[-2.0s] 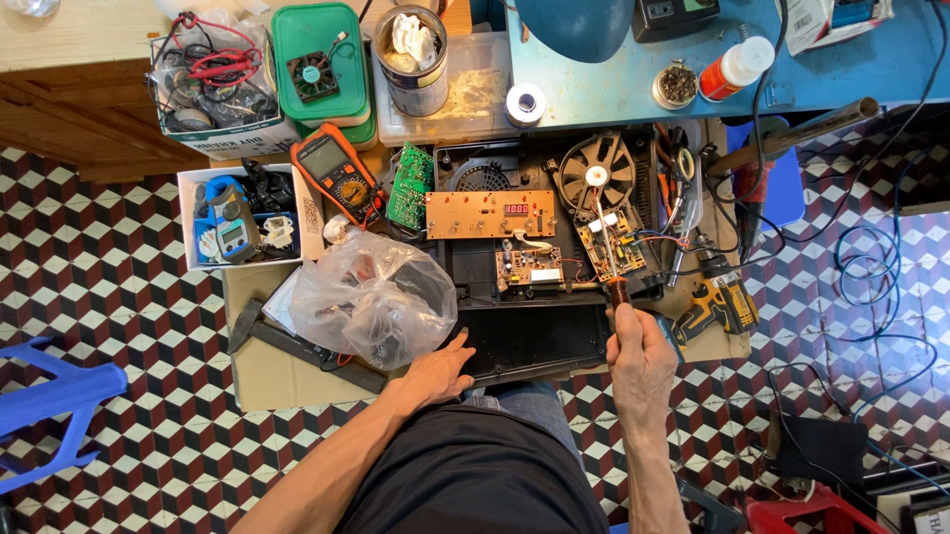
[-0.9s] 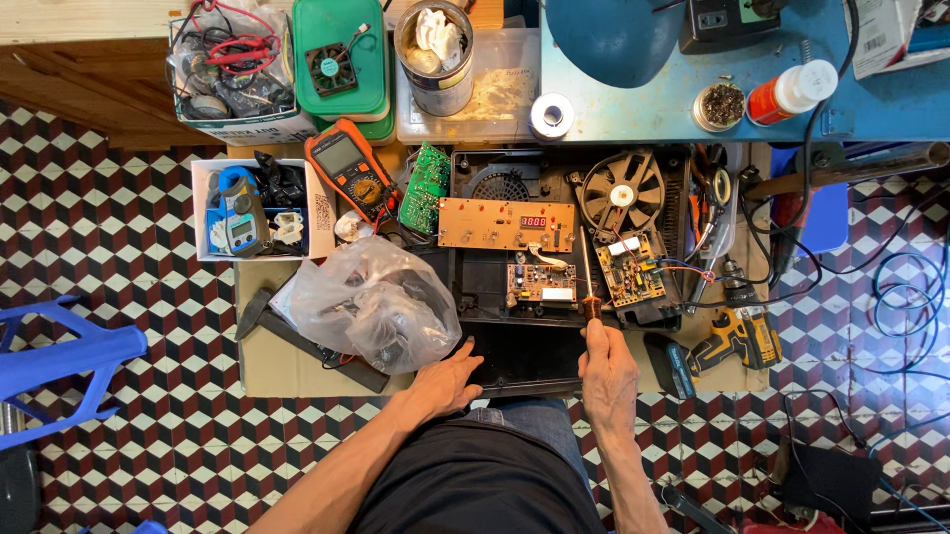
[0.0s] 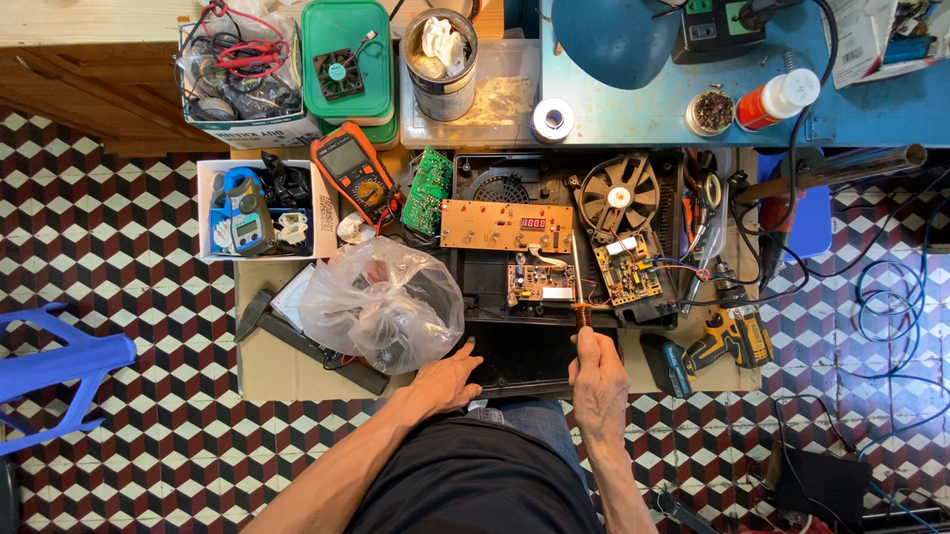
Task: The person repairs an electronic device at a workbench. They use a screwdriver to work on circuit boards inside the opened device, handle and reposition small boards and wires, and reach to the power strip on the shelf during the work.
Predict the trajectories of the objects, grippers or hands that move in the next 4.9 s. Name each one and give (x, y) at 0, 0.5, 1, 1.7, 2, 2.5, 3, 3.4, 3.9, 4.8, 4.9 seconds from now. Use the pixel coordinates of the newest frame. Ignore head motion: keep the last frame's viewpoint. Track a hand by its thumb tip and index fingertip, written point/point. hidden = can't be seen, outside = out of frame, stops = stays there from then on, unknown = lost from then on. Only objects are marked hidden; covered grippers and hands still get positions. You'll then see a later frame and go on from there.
screwdriver with orange and black handle: (582, 306) (596, 305) (533, 305) (500, 316) (503, 315) (525, 308) (481, 295) stops
right hand: (591, 334)/(572, 342) (604, 335)/(582, 345) (545, 336)/(524, 347) (503, 360)/(491, 360) (501, 356)/(497, 366) (513, 343)/(506, 350) (473, 330)/(478, 337) stops

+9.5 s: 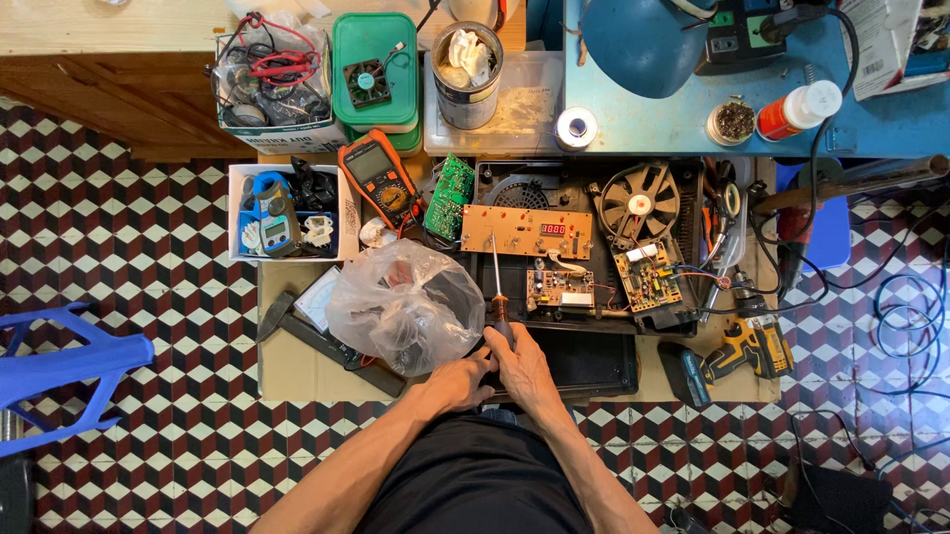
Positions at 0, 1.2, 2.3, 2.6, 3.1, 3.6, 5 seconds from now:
screwdriver with orange and black handle: (499, 298) (531, 304) stops
right hand: (489, 328)/(494, 344) (517, 331)/(514, 344) (522, 327)/(516, 343) stops

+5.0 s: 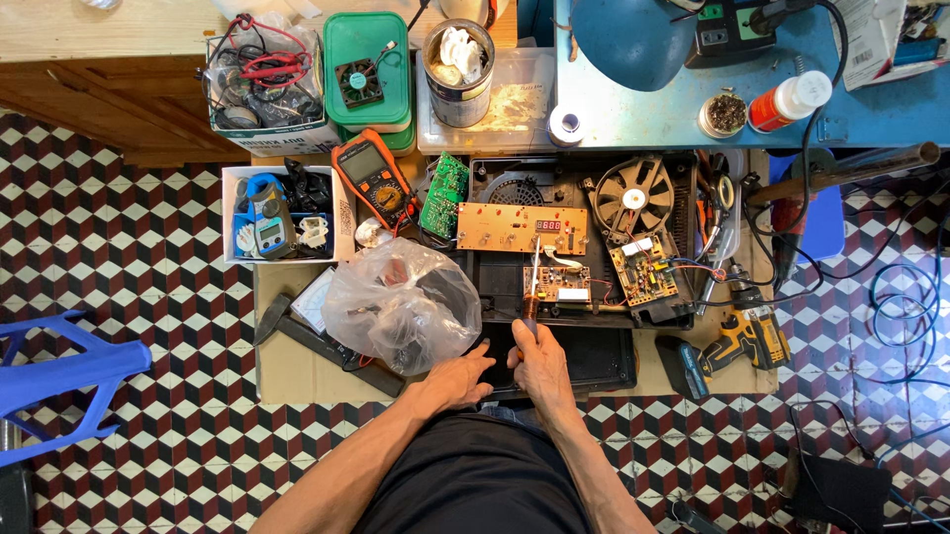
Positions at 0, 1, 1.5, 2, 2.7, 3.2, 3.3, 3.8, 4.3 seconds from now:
screwdriver with orange and black handle: (531, 301) (533, 302) (535, 301) (535, 303) (554, 301) stops
right hand: (520, 323)/(516, 341) (521, 321)/(517, 341) (522, 322)/(517, 338) (523, 325)/(517, 340) (540, 322)/(532, 339) stops

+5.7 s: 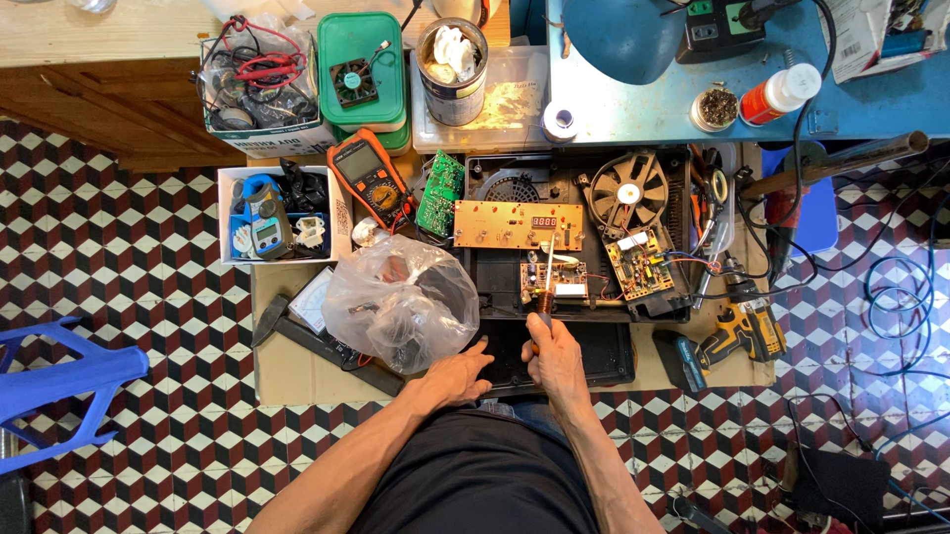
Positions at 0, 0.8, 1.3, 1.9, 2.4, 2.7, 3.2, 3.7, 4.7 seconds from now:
screwdriver with orange and black handle: (546, 294) (533, 296) (531, 297) (537, 296) (549, 298) (548, 297) (549, 296) (560, 321) (746, 247)
right hand: (534, 316)/(529, 335) (522, 319)/(520, 338) (520, 319)/(517, 337) (527, 320)/(523, 338) (537, 319)/(531, 337) (537, 317)/(531, 335) (536, 318)/(531, 336) (551, 354)/(543, 362) (734, 252)/(740, 246)

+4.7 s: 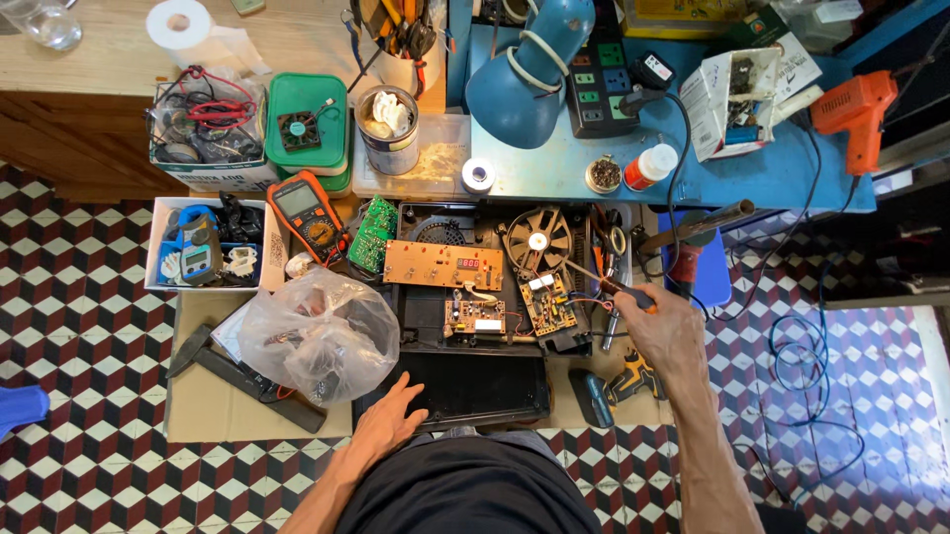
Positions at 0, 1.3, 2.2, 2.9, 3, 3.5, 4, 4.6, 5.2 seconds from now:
screwdriver with orange and black handle: (619, 288) (463, 387) (448, 376) stops
black power plug with cord: (635, 101) (635, 101) (635, 101) (620, 117) (620, 119) (617, 127) (645, 85) (601, 96) (601, 96)
left hand: (425, 414)/(419, 382) (428, 437)/(425, 409) (545, 375)/(540, 352) (594, 173)/(598, 131) (594, 177)/(597, 138) (594, 183)/(596, 147) (603, 177)/(602, 142) (439, 321)/(439, 301) (490, 378)/(476, 348)
right hand: (623, 296)/(631, 292) (489, 403)/(488, 382) (689, 205)/(690, 200) (630, 122)/(628, 111) (631, 124)/(629, 110) (640, 131)/(630, 123) (665, 101)/(667, 85) (648, 189)/(646, 183) (507, 319)/(510, 316)

